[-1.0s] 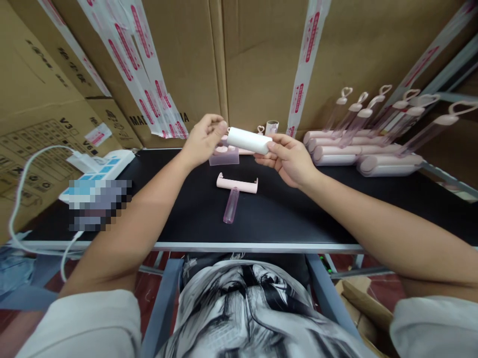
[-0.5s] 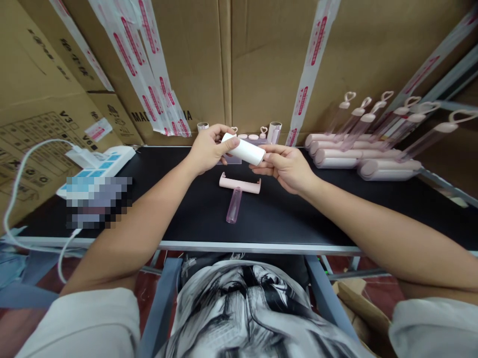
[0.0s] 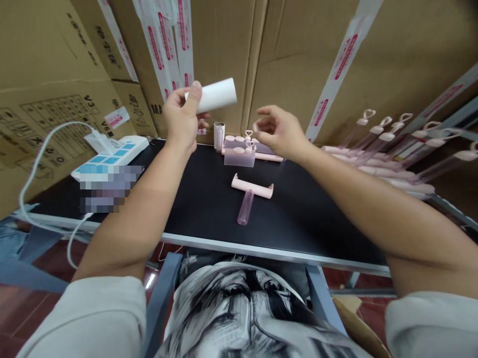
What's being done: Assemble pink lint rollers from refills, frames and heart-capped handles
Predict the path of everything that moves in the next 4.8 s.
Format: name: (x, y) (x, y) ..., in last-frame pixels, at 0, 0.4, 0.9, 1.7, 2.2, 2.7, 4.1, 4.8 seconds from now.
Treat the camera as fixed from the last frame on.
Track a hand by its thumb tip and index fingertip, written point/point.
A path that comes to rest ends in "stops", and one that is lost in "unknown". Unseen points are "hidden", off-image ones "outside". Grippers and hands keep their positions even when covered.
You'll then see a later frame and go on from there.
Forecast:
white lint refill roll: (212, 96) (203, 87) (203, 91) (216, 146) (218, 144) (218, 140) (220, 146) (221, 140)
round pink end plug: (256, 127) (225, 146) (225, 147) (229, 149) stops
left hand: (195, 76)/(204, 91) (179, 65)/(189, 86) (180, 67)/(185, 86) (223, 142)/(216, 127) (223, 145)/(220, 125) (219, 152)/(215, 127) (218, 135)/(219, 122) (239, 158)/(244, 159)
right hand: (256, 135)/(253, 121) (229, 150)/(227, 146) (228, 152)/(229, 149) (239, 144)/(235, 143) (259, 145)/(258, 143) (250, 163)/(252, 158) (249, 147)/(251, 147) (248, 142)/(247, 141)

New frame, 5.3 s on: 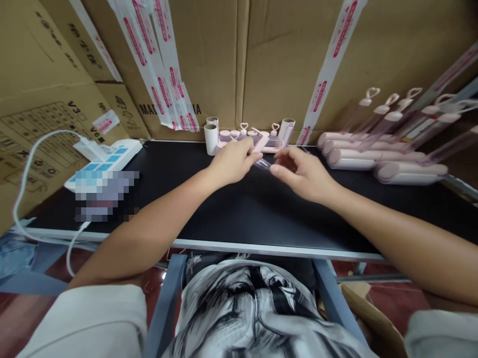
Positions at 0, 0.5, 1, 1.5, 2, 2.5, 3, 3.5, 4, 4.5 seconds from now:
pink roller frame: (257, 147) (268, 170) (271, 175) (273, 171) (250, 158) (231, 168) (235, 164) (238, 159) (233, 163) (233, 163)
translucent pink handle tube: (264, 165) (284, 174) (288, 173) (292, 172) (317, 133) (296, 156) (287, 160) (280, 170) (227, 149) (211, 144)
left hand: (262, 157)/(252, 161) (286, 159)/(282, 168) (293, 177)/(280, 180) (292, 173)/(287, 176) (252, 166)/(248, 165) (230, 163)/(232, 167) (235, 168)/(231, 171) (248, 156)/(243, 158) (225, 132)/(221, 134) (209, 137)/(205, 133)
right hand: (270, 168)/(272, 161) (268, 180)/(261, 175) (270, 179)/(272, 181) (271, 182)/(275, 182) (304, 134)/(308, 141) (283, 152)/(286, 157) (274, 166)/(274, 164) (267, 176)/(269, 173) (262, 178)/(257, 170) (261, 185)/(256, 179)

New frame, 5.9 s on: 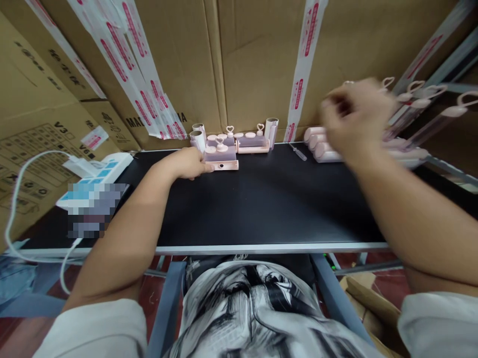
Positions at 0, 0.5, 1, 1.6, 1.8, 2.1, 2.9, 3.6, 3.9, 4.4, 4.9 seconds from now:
pink roller frame: (403, 155) hidden hidden (263, 172) (243, 132) (227, 116) (206, 111) (242, 167) (239, 208) (222, 211) (228, 189)
translucent pink handle tube: (428, 130) hidden hidden (256, 138) (209, 110) (185, 105) (168, 102) (235, 136) (253, 183) (243, 182) (236, 160)
white lint refill roll: hidden hidden hidden (263, 188) (249, 149) (239, 132) (226, 128) (239, 179) (226, 218) (207, 216) (218, 197)
translucent purple roller cover: (401, 164) hidden hidden (263, 192) (251, 153) (263, 149) (250, 155) stops
pink heart-loop cap: (461, 105) hidden hidden (254, 102) (181, 78) (143, 76) (125, 74) (234, 102) (273, 161) (276, 155) (270, 138)
left hand: (213, 172)/(200, 175) (216, 171)/(199, 172) (245, 173)/(237, 176) (269, 177)/(260, 173) (247, 135)/(235, 140) (228, 121)/(217, 128) (214, 111)/(210, 120) (249, 169)/(242, 166) (239, 213)/(242, 205) (228, 207)/(232, 206) (229, 186)/(231, 184)

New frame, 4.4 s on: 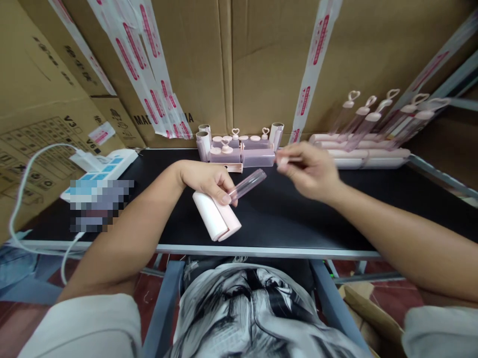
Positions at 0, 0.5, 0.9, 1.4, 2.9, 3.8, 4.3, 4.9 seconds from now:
pink roller frame: (226, 212) (233, 190) (234, 180) (239, 166) (255, 135) (258, 165) (276, 152) (314, 120)
translucent pink handle tube: (248, 184) (241, 162) (239, 150) (237, 137) (278, 114) (265, 113) (278, 115) (291, 126)
white lint refill roll: (210, 216) (221, 198) (225, 189) (233, 177) (247, 149) (238, 151) (230, 149) (209, 131)
pink heart-loop cap: (282, 159) (275, 142) (271, 146) hidden hidden hidden hidden (270, 146)
left hand: (232, 208)/(235, 207) (234, 187)/(235, 185) (240, 175)/(234, 177) (250, 160)/(239, 166) (268, 145)/(247, 136) (255, 148)/(238, 143) (243, 137)/(232, 135) (219, 112)/(211, 123)
right hand: (275, 166)/(277, 157) (266, 150)/(273, 147) (265, 141)/(270, 139) (253, 184)/(244, 159) (260, 172)/(258, 140) (260, 166)/(258, 146) (279, 158)/(279, 147) (309, 135)/(316, 137)

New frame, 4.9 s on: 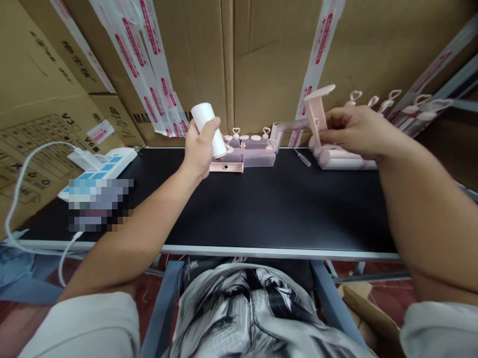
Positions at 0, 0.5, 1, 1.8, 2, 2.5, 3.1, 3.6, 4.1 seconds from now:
pink roller frame: (316, 119) (298, 163) (278, 199) stops
translucent pink handle tube: (292, 125) (279, 183) (253, 196) stops
white lint refill roll: (209, 130) (226, 140) (250, 164) (242, 148) (223, 129) (214, 123) (205, 120) (194, 113) (193, 112)
round pink end plug: hidden hidden (270, 159) (279, 139) (257, 137) (248, 149) stops
round pink end plug: hidden hidden hidden hidden hidden hidden (221, 189) (216, 187) (262, 150)
left hand: (220, 111)/(212, 121) (233, 129)/(230, 132) (257, 175)/(259, 158) (252, 154)/(251, 140) (234, 127)/(232, 124) (211, 106)/(212, 114) (197, 113)/(199, 111) (175, 100)/(187, 101) (188, 103)/(191, 105)
right hand: (310, 135)/(317, 137) (297, 172)/(297, 173) (273, 175)/(265, 167) (274, 147)/(270, 134) (263, 144)/(257, 139) (250, 153)/(249, 152) (222, 150)/(220, 148) (219, 192)/(214, 191) (258, 150)/(261, 152)

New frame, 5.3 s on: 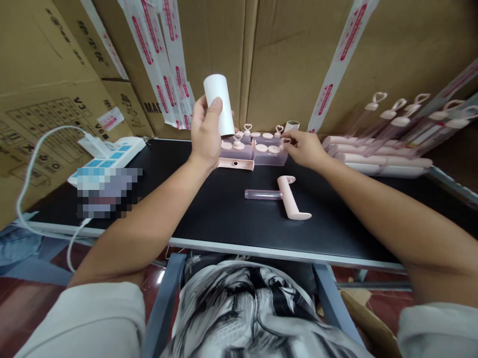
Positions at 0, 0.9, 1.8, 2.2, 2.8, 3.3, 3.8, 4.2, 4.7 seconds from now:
pink roller frame: (289, 198) (289, 198) (289, 198) (289, 198) (289, 198) (299, 160) (297, 181) (303, 178) (313, 171)
translucent pink handle tube: (263, 194) (263, 194) (263, 194) (263, 194) (274, 198) (276, 160) (277, 177) (282, 176) (287, 172)
white lint refill roll: (220, 105) (221, 106) (284, 137) (298, 144) (316, 135) stops
left hand: (218, 93)/(218, 95) (219, 93)/(223, 93) (269, 147)/(264, 137) (271, 163)/(271, 163) (276, 200)/(268, 198) (269, 169)/(269, 163) (285, 188)/(267, 184) (292, 188)/(271, 180) (302, 184)/(277, 175)
right hand: (287, 143)/(280, 136) (271, 153)/(271, 131) unknown

